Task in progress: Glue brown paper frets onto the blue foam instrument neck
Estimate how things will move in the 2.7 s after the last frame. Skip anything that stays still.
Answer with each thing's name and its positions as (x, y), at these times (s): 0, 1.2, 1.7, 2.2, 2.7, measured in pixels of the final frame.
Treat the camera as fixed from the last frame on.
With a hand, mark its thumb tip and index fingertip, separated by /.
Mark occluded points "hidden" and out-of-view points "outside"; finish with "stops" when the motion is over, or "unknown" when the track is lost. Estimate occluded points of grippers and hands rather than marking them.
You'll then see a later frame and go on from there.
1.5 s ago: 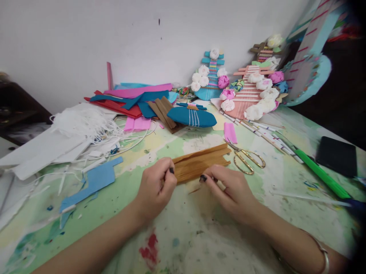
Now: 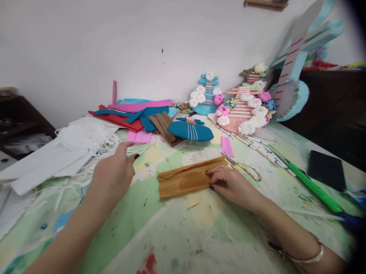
left hand: (134, 158)/(138, 147) (172, 201)/(167, 205) (174, 194)/(167, 202) (170, 196)/(166, 201) (180, 202)/(193, 198)
right hand: (215, 185)/(212, 188) (222, 183)/(221, 185) (221, 183)/(221, 184) (221, 182)/(218, 182) (218, 186)/(207, 192)

